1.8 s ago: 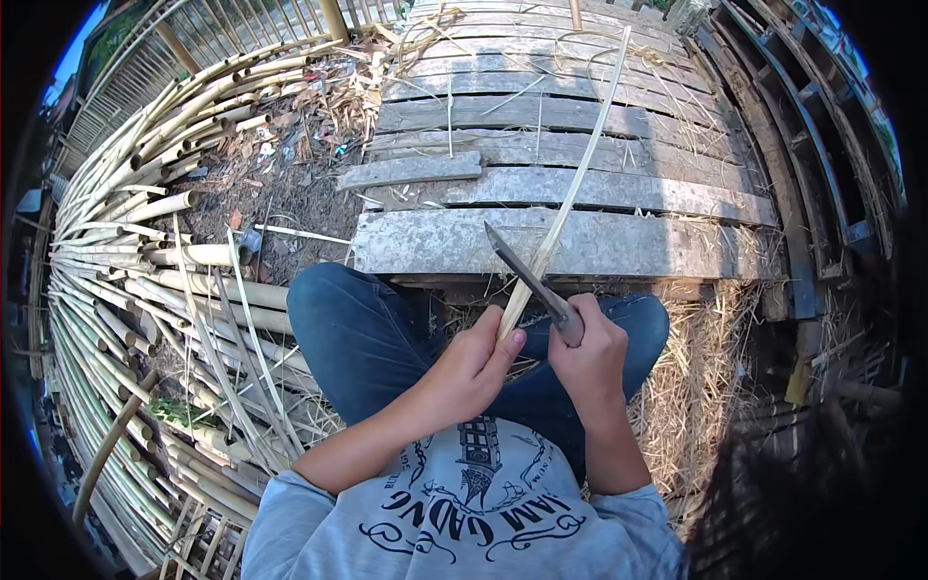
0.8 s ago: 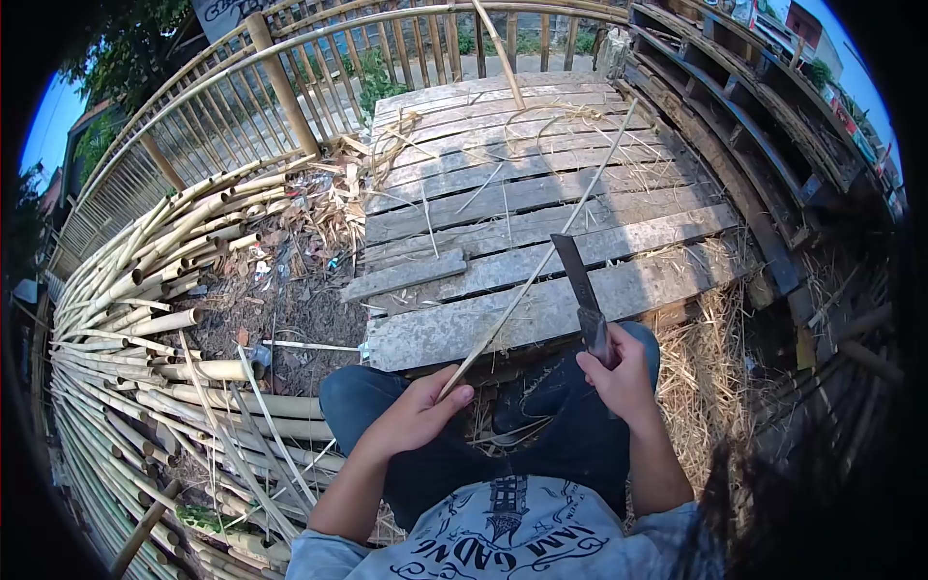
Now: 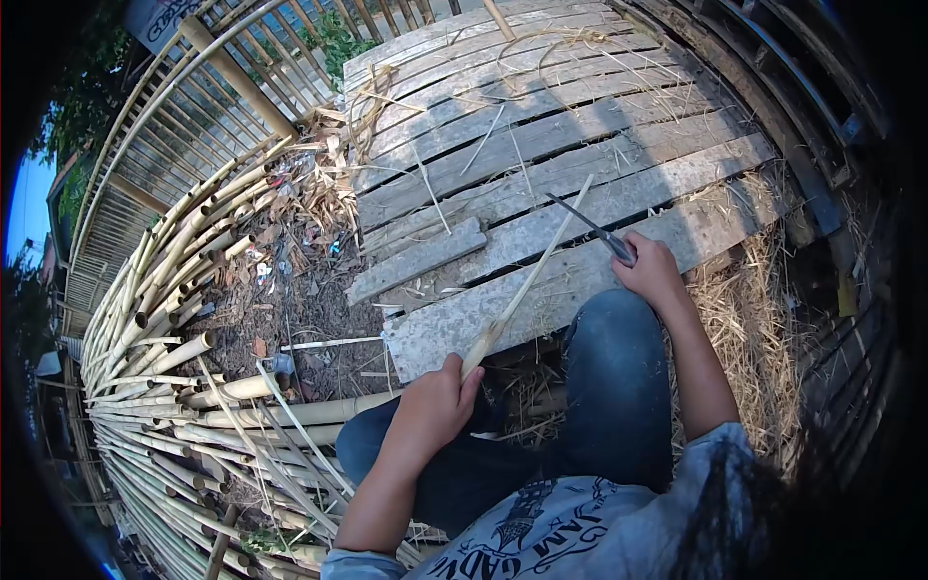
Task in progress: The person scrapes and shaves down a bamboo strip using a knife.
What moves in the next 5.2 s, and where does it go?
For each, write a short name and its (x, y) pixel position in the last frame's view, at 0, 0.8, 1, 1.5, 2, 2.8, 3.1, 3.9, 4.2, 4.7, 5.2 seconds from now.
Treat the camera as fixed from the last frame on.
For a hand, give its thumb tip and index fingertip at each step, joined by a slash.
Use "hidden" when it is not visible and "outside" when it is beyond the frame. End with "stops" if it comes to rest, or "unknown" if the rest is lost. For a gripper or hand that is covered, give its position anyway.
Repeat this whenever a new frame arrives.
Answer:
thin bamboo strip: (532, 277) (545, 272) (542, 276) (534, 275) (537, 270) (533, 279) (552, 315) stops
knife with metal handle: (605, 236) (559, 294) (545, 333) (585, 280) (590, 267) (599, 290) (636, 303) (631, 305) (625, 318) (622, 328) (635, 312)
left hand: (481, 371)/(456, 378) (491, 366)/(458, 374) (490, 368)/(456, 375) (470, 364)/(449, 366) (474, 356)/(454, 361) (443, 360)/(436, 351) (450, 382)/(444, 370) (460, 386)/(452, 384) (458, 387)/(457, 378) (454, 386)/(451, 382) (449, 388)/(447, 382)
right hand: (617, 259)/(625, 250) (562, 331)/(570, 320) (547, 360)/(554, 350) (575, 283)/(579, 303) (583, 269)/(585, 293) (595, 305)/(596, 306) (628, 313)/(630, 320) (623, 317)/(630, 324) (612, 338)/(622, 335) (607, 353)/(617, 342) (627, 339)/(634, 331)

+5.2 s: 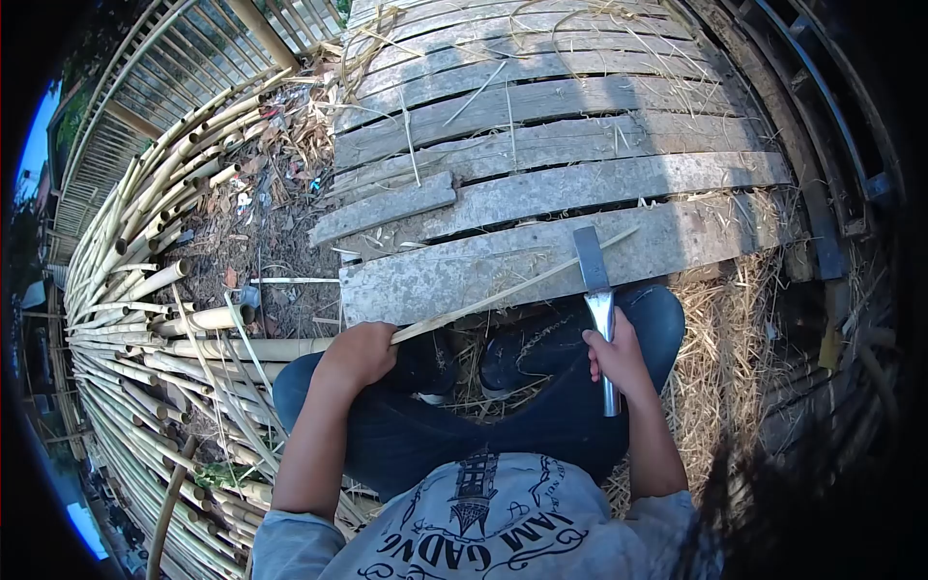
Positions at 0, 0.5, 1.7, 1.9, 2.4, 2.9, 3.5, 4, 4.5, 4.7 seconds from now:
knife with metal handle: (600, 306) (589, 313) (578, 311) (555, 325) (571, 304) (572, 302) (547, 308) (545, 311) (534, 312) (512, 333)
left hand: (387, 349)/(388, 342) (391, 343)/(389, 338) (405, 331)/(400, 333) stops
right hand: (586, 333)/(595, 325) (574, 339)/(583, 329) (564, 346)/(576, 330) (536, 367)/(548, 347) (549, 342)/(562, 322) (554, 343)/(564, 323) (522, 342)/(537, 330) (523, 357)/(532, 339) (518, 349)/(529, 340) (504, 374)/(508, 357)

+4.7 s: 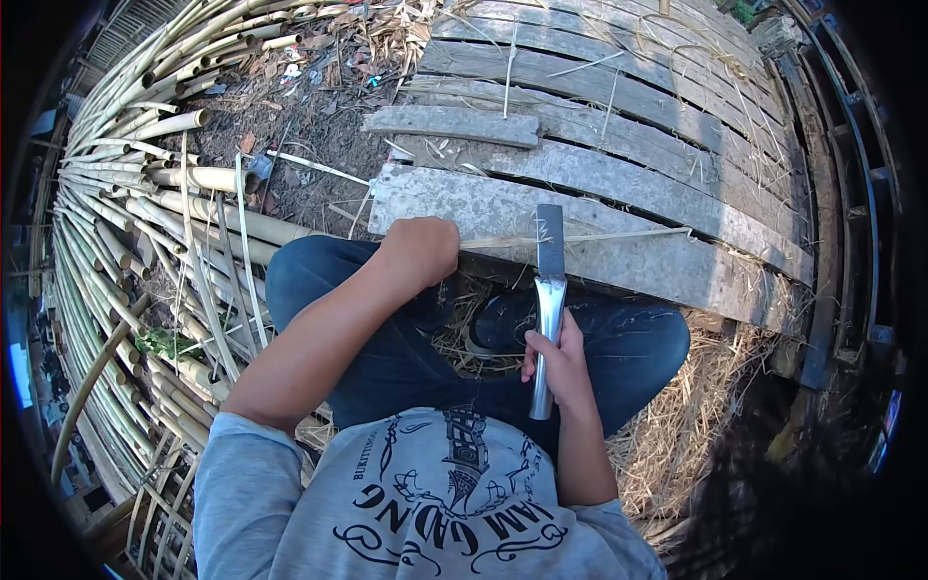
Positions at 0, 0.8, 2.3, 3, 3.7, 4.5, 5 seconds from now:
thin bamboo strip: (564, 239) (554, 239) (554, 240) (554, 237) (552, 239) (599, 256) (603, 256)
knife with metal handle: (551, 296) (563, 290) (563, 291) (519, 312) (556, 294) (600, 262) (608, 260)
left hand: (440, 248)/(430, 248) (442, 249)/(437, 249) (443, 249)/(438, 248) (442, 245)/(437, 245) (445, 250)/(434, 245) (512, 282)/(491, 258) unknown
right hand: (528, 333)/(537, 317) (534, 323)/(545, 311) (531, 326)/(545, 310) (510, 358)/(510, 329) (521, 332)/(535, 314) (534, 282)/(573, 273) (557, 276)/(583, 278)

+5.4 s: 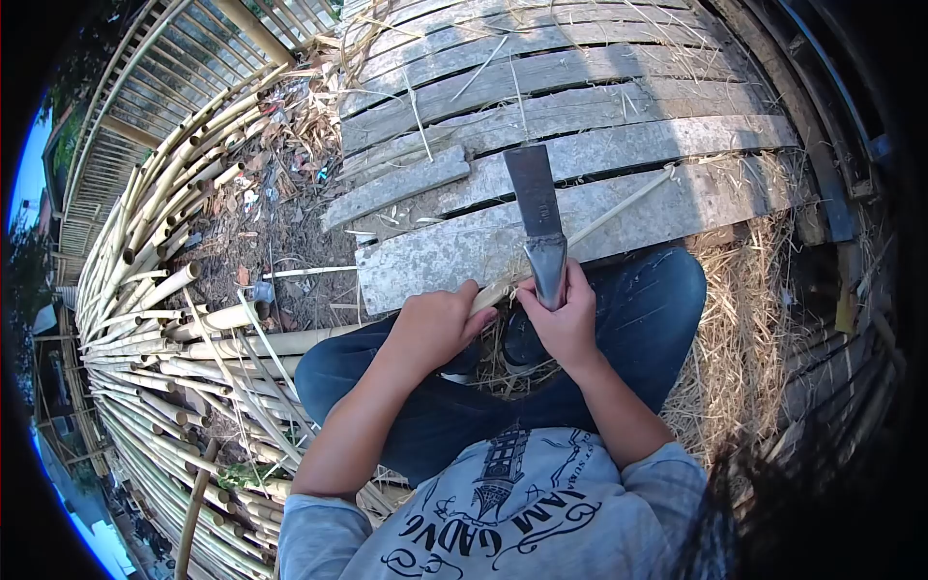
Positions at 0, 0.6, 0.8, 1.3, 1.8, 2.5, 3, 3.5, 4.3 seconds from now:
thin bamboo strip: (567, 242) (546, 238) (542, 236) (528, 229) (511, 223) (499, 226) (500, 229) (503, 234) (491, 242)
knife with metal handle: (545, 251) (729, 236) (783, 253) (599, 243) (575, 247) (619, 226) (618, 231) (619, 234) (587, 235)
left hand: (493, 314)/(466, 303) (468, 309)/(434, 310) (457, 311)/(436, 308) (430, 306)/(409, 317) (414, 284)/(385, 304) (408, 288)/(376, 313) (406, 294)/(374, 318) (423, 294)/(386, 318) (424, 296)/(393, 320)
right hand: (522, 287)/(542, 274) (688, 233)/(705, 237) (753, 233)/(765, 241) (591, 274)/(594, 268) (564, 278)/(576, 271) (598, 255)/(609, 249) (607, 258)/(617, 253) (612, 264)/(619, 255) (574, 269)/(588, 259)

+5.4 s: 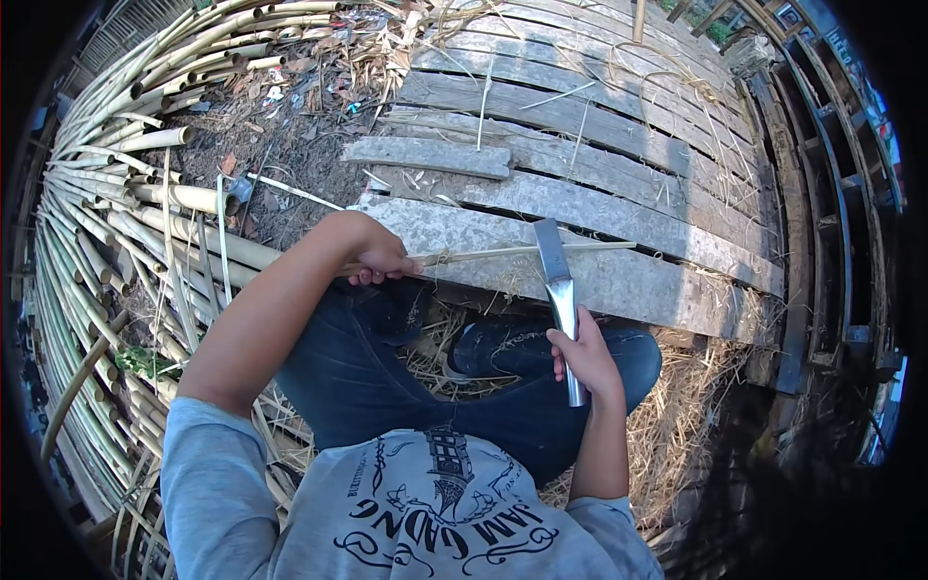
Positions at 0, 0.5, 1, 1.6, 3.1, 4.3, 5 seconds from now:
thin bamboo strip: (500, 252) (500, 249) (506, 232) (524, 235) (552, 291) (554, 283) (559, 282)
knife with metal handle: (561, 297) (565, 286) (527, 283) (561, 284) (551, 327) (546, 313) (560, 305)
left hand: (421, 269)/(384, 276) (426, 265)/(389, 276) (437, 239)/(419, 237) (441, 246)/(411, 250) (466, 313)/(434, 316) (456, 314)/(425, 324) (463, 313)/(431, 323)
right hand: (551, 328)/(564, 320) (552, 319)/(561, 312) (510, 320)/(528, 310) (537, 316)/(557, 311) (564, 349)/(577, 343) (563, 335)/(573, 328) (575, 329)/(582, 326)

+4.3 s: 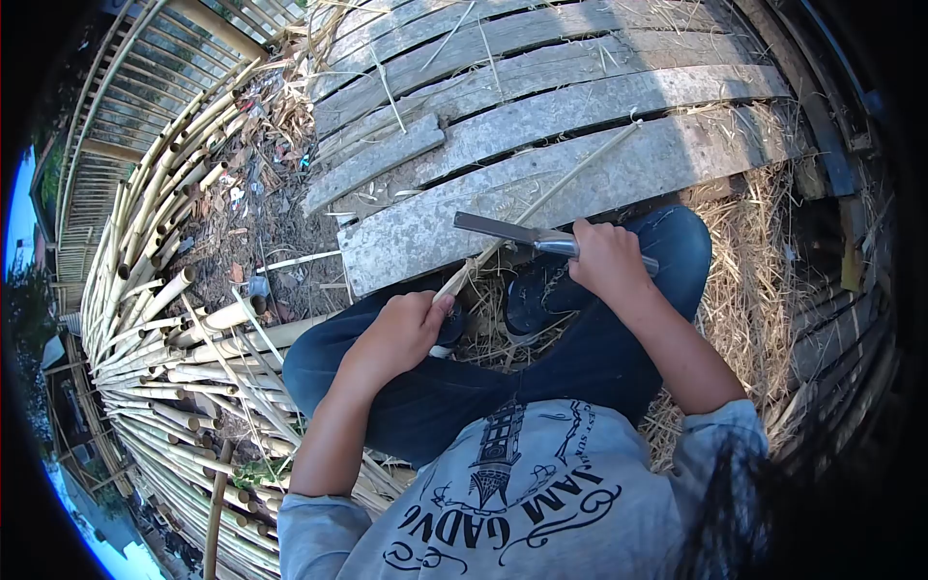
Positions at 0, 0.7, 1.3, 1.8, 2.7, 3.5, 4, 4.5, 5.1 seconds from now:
thin bamboo strip: (531, 212) (537, 208) (574, 224) (654, 255) (662, 271) (661, 263) (661, 259) (661, 261) (653, 258)
knife with metal handle: (551, 242) (558, 228) (623, 188) (701, 234) (719, 257) (737, 242) (739, 247) (741, 254) (740, 244)
left hand: (449, 298)/(431, 321) (456, 293)/(436, 317) (506, 335)/(491, 365) (582, 365)/(567, 375) (572, 360)/(558, 364) (556, 365)/(549, 366) (547, 369)/(546, 364) (542, 377)/(535, 375) (528, 371)/(521, 370)
right hand: (580, 254)/(586, 243) (587, 243)/(594, 235) (649, 204)/(656, 200) (714, 249)/(719, 247) (728, 271)/(735, 269) (742, 257)/(754, 248) (747, 270)/(758, 262) (750, 283)/(761, 272) (751, 278)/(763, 268)

